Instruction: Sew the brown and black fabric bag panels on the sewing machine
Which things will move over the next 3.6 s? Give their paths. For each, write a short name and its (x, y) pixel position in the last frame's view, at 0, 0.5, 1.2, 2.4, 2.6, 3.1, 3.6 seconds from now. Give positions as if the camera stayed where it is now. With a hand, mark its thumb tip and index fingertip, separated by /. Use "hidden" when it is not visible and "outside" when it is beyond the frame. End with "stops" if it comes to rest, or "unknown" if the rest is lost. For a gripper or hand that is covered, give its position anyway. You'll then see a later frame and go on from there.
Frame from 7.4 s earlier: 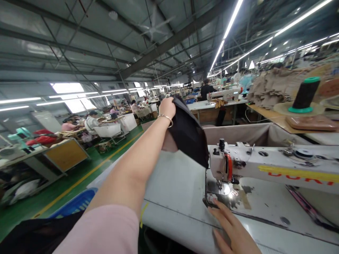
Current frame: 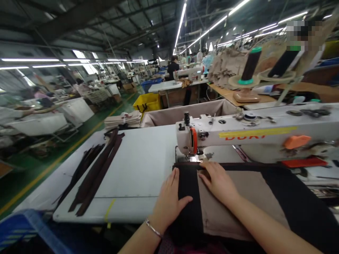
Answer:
brown and black fabric bag panel: (244, 205) (240, 204) (245, 204) (244, 181) (261, 191) (242, 181) (225, 221)
left hand: (189, 197)/(180, 171) (186, 170)/(187, 166) (199, 193)/(204, 176) (240, 191)/(265, 201) (238, 187)/(260, 196) (234, 170)/(228, 149) (242, 201)/(244, 181)
right hand: (201, 174)/(201, 167) (196, 177)/(202, 172) (215, 178)/(216, 167) (307, 237)/(286, 225) unknown

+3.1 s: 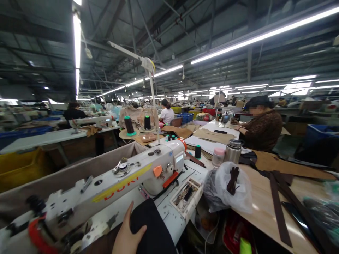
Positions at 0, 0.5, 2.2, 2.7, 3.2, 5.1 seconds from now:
brown and black fabric bag panel: (142, 231) outside outside (143, 249) outside (127, 247)
left hand: (138, 222)/(129, 201) outside/(144, 230) outside (36, 253)/(48, 248) outside unknown
right hand: (171, 241)/(171, 226) (150, 228)/(151, 205) unknown

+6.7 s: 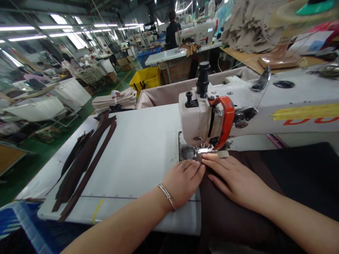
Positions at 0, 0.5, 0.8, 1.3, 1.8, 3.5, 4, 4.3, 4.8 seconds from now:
brown and black fabric bag panel: (268, 198) (256, 192) (255, 192) (255, 191) (255, 190) (259, 204) (263, 208) (293, 243) (296, 245)
brown fabric strip: (204, 205) (206, 203) (206, 204) (205, 201) (203, 202) hidden hidden (200, 234) (207, 240)
right hand: (212, 176)/(203, 163) (213, 177)/(201, 161) (212, 177)/(200, 159) (211, 173)/(202, 156) (208, 167)/(203, 152) outside outside outside (289, 234)/(269, 201)

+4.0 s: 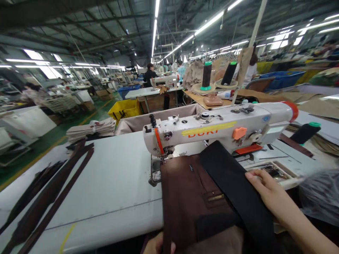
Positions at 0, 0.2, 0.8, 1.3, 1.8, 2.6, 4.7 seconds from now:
brown and black fabric bag panel: (212, 198) (214, 204) (211, 202) (206, 196) (203, 195) (203, 183) (205, 184)
brown fabric strip: hidden (163, 218) (167, 221) (165, 220) (161, 182) (170, 213) (169, 203)
right hand: (247, 176)/(248, 175) (243, 172)/(244, 162) (206, 195)/(197, 180) (187, 214)/(175, 204) (188, 214)/(176, 205) (186, 214)/(171, 203) unknown

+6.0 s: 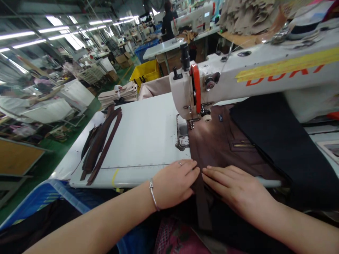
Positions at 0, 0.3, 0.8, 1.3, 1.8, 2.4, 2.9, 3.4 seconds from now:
brown and black fabric bag panel: (252, 152) (246, 154) (239, 156) (238, 153) (240, 149) (239, 145) (235, 141) (233, 141)
brown fabric strip: (196, 166) (195, 156) (194, 154) (194, 152) (195, 158) (197, 159) (197, 154) (195, 144)
left hand: (194, 188)/(201, 167) (201, 171)/(199, 172) (197, 153)/(189, 173) (202, 156)/(190, 174) (200, 181)/(201, 180) (197, 162)/(201, 150) (195, 151)/(199, 142) (194, 143)/(197, 137)
right hand: (218, 187)/(202, 178) (217, 188)/(203, 178) (218, 190)/(203, 180) (221, 189)/(204, 182) (225, 189)/(204, 175) (219, 180)/(200, 173) (219, 163)/(199, 159) (212, 149)/(197, 145)

